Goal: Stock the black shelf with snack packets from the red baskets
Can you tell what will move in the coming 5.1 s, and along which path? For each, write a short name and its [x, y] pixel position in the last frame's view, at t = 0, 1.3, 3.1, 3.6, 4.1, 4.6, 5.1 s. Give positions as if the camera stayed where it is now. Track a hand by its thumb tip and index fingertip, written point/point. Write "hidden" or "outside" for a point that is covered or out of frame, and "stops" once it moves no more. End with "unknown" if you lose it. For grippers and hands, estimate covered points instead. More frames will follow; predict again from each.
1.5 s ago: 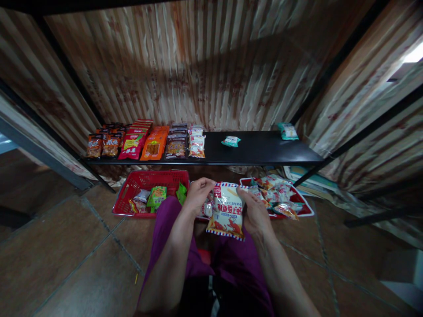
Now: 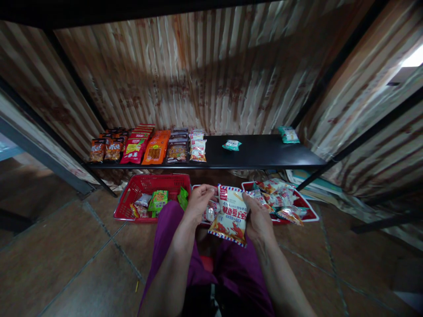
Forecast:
white shrimp snack packet with striped edges: [229, 215] [228, 213] [227, 196] [223, 196] [219, 194] [219, 197] [223, 201]
left hand: [217, 190]/[217, 192] [220, 190]/[218, 193] [212, 195]/[209, 197] [207, 194]/[205, 198] [205, 192]/[203, 196] [204, 194]/[202, 197] [206, 198]/[207, 200]
right hand: [241, 193]/[243, 196] [239, 191]/[241, 194] [245, 179]/[249, 175] unknown

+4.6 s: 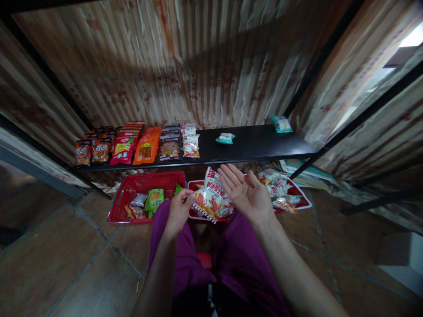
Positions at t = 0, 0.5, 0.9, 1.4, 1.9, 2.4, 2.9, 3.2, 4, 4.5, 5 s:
white shrimp snack packet with striped edges: [213, 195] [217, 200] [210, 192] [201, 181] [201, 179] [186, 192] [193, 193] [195, 195] [198, 194] [197, 190] [198, 190]
left hand: [197, 194]/[195, 196] [199, 198]/[200, 200] [193, 193]/[192, 196] [192, 190]/[190, 193] [196, 192]/[190, 184] [179, 186]/[183, 180] [187, 189]/[190, 185] [172, 184]/[182, 184] [177, 183]/[183, 183] [198, 193]/[194, 186] [196, 193]/[192, 184]
right hand: [248, 168]/[232, 166] [219, 175]/[219, 176] [225, 167]/[226, 164] [211, 194]/[211, 189] [214, 196]/[213, 184] [204, 219]/[201, 200] [205, 208]/[204, 206] [206, 210]/[207, 210] [208, 209]/[210, 210] [219, 204]/[216, 201] [217, 204]/[216, 201]

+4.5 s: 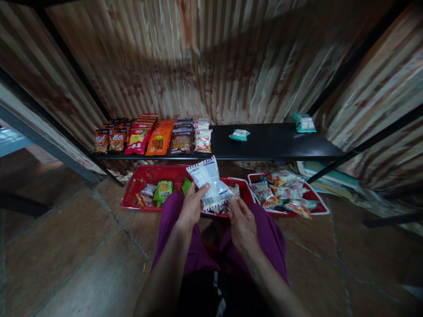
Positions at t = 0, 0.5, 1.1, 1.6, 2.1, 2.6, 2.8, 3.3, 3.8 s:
white shrimp snack packet with striped edges: [210, 183] [210, 183] [220, 194] [218, 192] [211, 187] [214, 185] [215, 185] [221, 188] [234, 179]
left hand: [210, 185]/[206, 179] [208, 185]/[204, 176] [220, 197]/[219, 186] [216, 193]/[215, 183] [212, 189]/[210, 182] [213, 186]/[212, 181] [210, 184]/[210, 181] [215, 186]/[215, 180] [225, 193]/[224, 182]
right hand: [231, 197]/[228, 195] [229, 198]/[228, 196] [237, 177]/[236, 177] [233, 176]/[231, 175] [227, 191]/[226, 180] [213, 201]/[215, 182] [210, 202]/[218, 181] [218, 199]/[223, 181] [241, 190]/[243, 179]

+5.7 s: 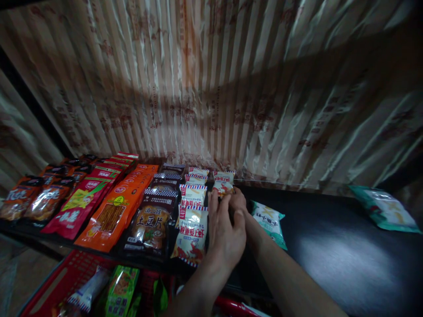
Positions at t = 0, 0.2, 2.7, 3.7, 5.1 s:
left hand: [231, 211]/[227, 196] [203, 227]/[204, 210] [188, 214]/[181, 198] [181, 222]/[175, 206] [210, 292]/[228, 293]

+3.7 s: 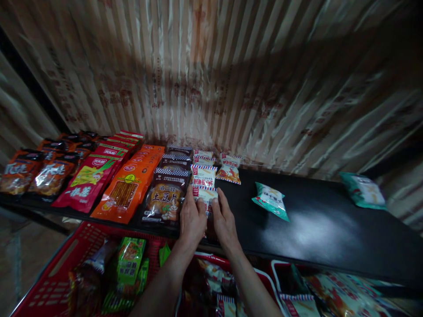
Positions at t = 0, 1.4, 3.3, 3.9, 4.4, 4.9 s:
teal and white snack packet: [271, 200] [276, 201] [334, 213] stops
white shrimp snack packet with striped edges: hidden hidden [219, 304] [213, 315] outside hidden
left hand: [198, 199]/[190, 185] [232, 253]/[246, 254] [217, 316]/[213, 305] outside/[202, 303] outside unknown
right hand: [215, 198]/[218, 189] [251, 209]/[252, 194] [230, 310]/[224, 307] [229, 306]/[223, 302] outside unknown

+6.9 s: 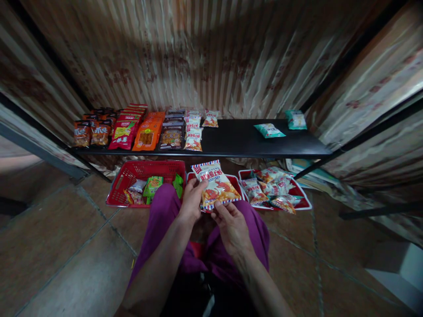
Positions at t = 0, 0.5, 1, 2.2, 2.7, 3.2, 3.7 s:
white shrimp snack packet with striped edges: [215, 185] [216, 186] [215, 188] [216, 197] [219, 188] [205, 174] [212, 177]
left hand: [211, 179]/[204, 181] [199, 169]/[198, 173] [196, 172]/[197, 176] [204, 179]/[205, 179] [220, 201]/[216, 186] [209, 186]/[203, 176] [209, 184]/[199, 174]
right hand: [216, 202]/[219, 204] [218, 207]/[220, 207] [217, 212]/[218, 209] [232, 176]/[231, 178] [233, 168]/[232, 170] [226, 187]/[225, 181] [227, 196]/[226, 187]

